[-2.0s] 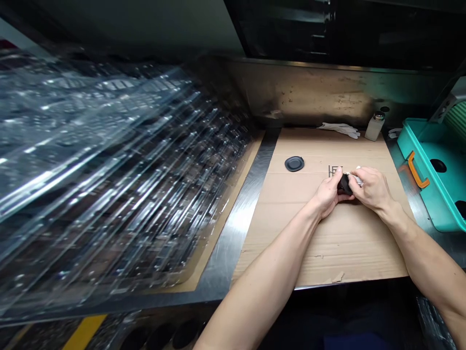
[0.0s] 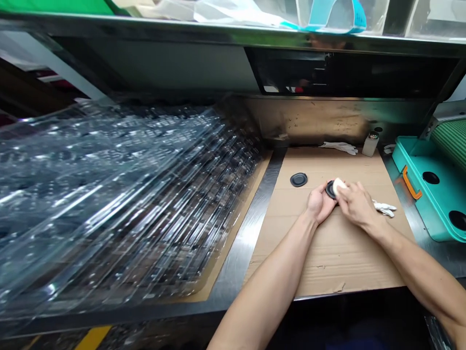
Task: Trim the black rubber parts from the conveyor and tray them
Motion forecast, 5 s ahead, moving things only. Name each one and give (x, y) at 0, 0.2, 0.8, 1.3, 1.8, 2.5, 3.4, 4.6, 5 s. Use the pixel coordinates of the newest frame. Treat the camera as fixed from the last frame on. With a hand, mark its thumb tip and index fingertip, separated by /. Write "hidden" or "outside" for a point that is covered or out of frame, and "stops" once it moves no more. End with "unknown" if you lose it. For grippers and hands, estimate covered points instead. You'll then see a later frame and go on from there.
black round rubber cap: (331, 190) (334, 191) (341, 191) (342, 192) (343, 194) (339, 206) (303, 178) hidden (298, 179)
black round rubber cap: hidden hidden hidden hidden hidden hidden hidden outside (327, 191)
cream half-round sponge: (339, 186) (348, 184) (356, 185) (354, 186) (355, 187) (358, 188) (363, 189) hidden (359, 185)
left hand: (328, 182)/(336, 180) (328, 182)/(336, 181) (356, 197)/(337, 173) (356, 195)/(338, 172) (352, 193)/(345, 180) (345, 217)/(342, 194) (306, 184)/(304, 165) outside (322, 180)/(330, 180)
right hand: (336, 200)/(333, 192) (346, 195)/(344, 187) (356, 191)/(356, 188) (355, 192)/(356, 187) (355, 192)/(355, 186) (355, 192)/(357, 189) (352, 196)/(352, 194) (341, 204)/(339, 200) (347, 190)/(345, 183)

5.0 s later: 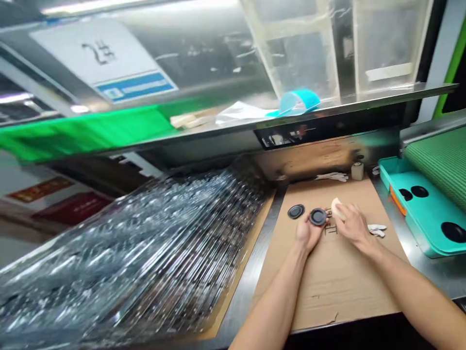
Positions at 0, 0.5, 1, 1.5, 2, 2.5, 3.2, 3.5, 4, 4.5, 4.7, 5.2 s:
black round rubber cap: (317, 217) (325, 212) (320, 215) (317, 214) (318, 213) (320, 211) (327, 222) (329, 224) (329, 223) (322, 217) (321, 218) (324, 219)
cream half-round sponge: (337, 208) (311, 219) (328, 208) stops
white wiping cloth: (376, 229) (376, 229) (376, 229) (361, 197) (362, 158) (354, 163) hidden hidden hidden (336, 210) (325, 214) (328, 218)
left hand: (312, 208)/(319, 206) (319, 207)/(328, 207) (313, 207)/(322, 206) (309, 204)/(319, 204) (310, 202)/(320, 203) (312, 205)/(323, 201) (322, 205)/(334, 224) (324, 206)/(335, 225) (324, 206)/(336, 226) (314, 204)/(331, 209) (314, 204)/(328, 209) (317, 204)/(329, 213)
right hand: (335, 214)/(334, 207) (324, 220)/(323, 213) (336, 212)/(337, 204) (356, 195)/(360, 198) (363, 158)/(360, 158) (350, 159)/(352, 159) (332, 215)/(333, 217) (332, 215)/(333, 218) (332, 215)/(333, 219) (332, 204)/(334, 202) (332, 214)/(330, 212) (328, 218)/(326, 220)

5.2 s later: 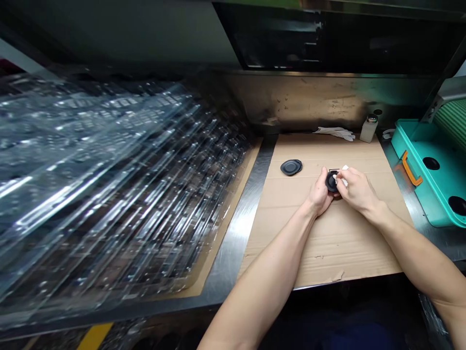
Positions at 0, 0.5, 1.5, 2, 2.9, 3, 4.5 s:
black round rubber cap: (332, 182) (328, 183) (331, 181) (327, 180) (323, 175) (328, 173) (338, 179)
cream half-round sponge: (345, 169) (345, 169) (345, 169) (345, 169) (336, 166) (321, 180) hidden
white wiping cloth: (342, 181) (340, 182) (353, 175) (358, 172) (375, 183) stops
left hand: (325, 163)/(339, 176) (323, 166)/(340, 174) (321, 169)/(338, 174) (317, 167)/(336, 170) (313, 166)/(326, 162) (316, 168)/(329, 163) (354, 186)/(332, 155)
right hand: (336, 181)/(333, 183) (331, 177)/(327, 179) (336, 178)/(334, 179) (352, 168)/(349, 168) (335, 178)/(334, 172) (324, 186)/(320, 177) (342, 184)/(340, 181)

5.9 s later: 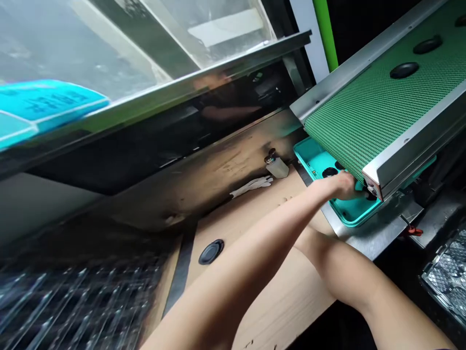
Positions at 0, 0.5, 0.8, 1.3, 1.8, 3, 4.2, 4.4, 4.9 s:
black round rubber cap: (362, 189) (342, 176) (308, 164) (226, 247) (247, 247) (241, 243) (252, 248) stops
white wiping cloth: hidden hidden hidden (252, 220) (223, 253) (200, 271) (208, 267) (206, 269) (203, 271)
left hand: (367, 165)/(364, 165) (346, 189)/(343, 176) (312, 165)/(313, 163) (218, 232)/(229, 236) (237, 233)/(250, 236) (228, 241)/(250, 228) (233, 231)/(257, 235) stops

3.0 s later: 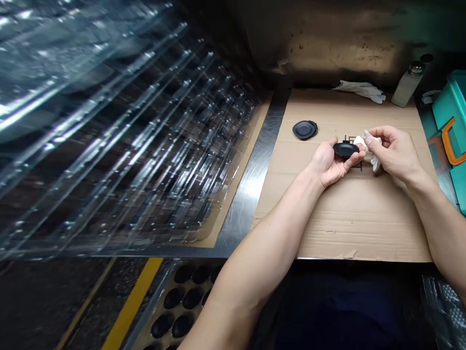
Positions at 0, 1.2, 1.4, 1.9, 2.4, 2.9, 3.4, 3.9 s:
black round rubber cap: (346, 150) (361, 162) (360, 163) (361, 164) (347, 149) (343, 142) (352, 137) (346, 142)
cream half-round sponge: (360, 143) (360, 143) (360, 143) (360, 143) (360, 143) (369, 132) (346, 140) (366, 146)
white wiping cloth: (374, 152) (373, 153) (373, 155) (373, 155) (394, 152) (408, 161) stops
left hand: (339, 138)/(362, 142) (358, 133)/(371, 155) (357, 134)/(371, 154) (359, 136)/(372, 158) (340, 134)/(366, 142) (336, 124)/(360, 128) (338, 129)/(355, 125) (339, 129)/(353, 129)
right hand: (362, 136)/(365, 138) (362, 151)/(359, 156) (362, 151)/(359, 155) (363, 151)/(361, 157) (389, 145)/(387, 148) (365, 144)/(364, 135) (345, 151)/(341, 146) (352, 162)/(358, 140)

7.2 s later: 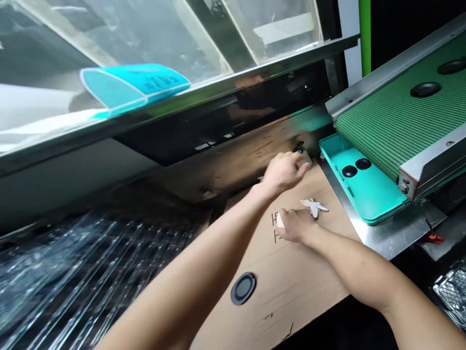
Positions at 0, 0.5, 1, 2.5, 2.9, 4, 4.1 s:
black round rubber cap: (363, 163) (358, 167) (273, 211) (247, 217) (252, 222) (257, 221) (257, 224)
cream half-round sponge: (280, 222) hidden hidden (267, 230) (267, 230) hidden hidden
white wiping cloth: (314, 206) (314, 206) (314, 206) (269, 208) (264, 210) (294, 143) (297, 138)
left hand: (307, 166)/(303, 163) (350, 177)/(358, 168) (265, 201)/(288, 197) (241, 206)/(260, 196) (242, 211)/(267, 202) (246, 209)/(262, 206) (246, 208)/(263, 209)

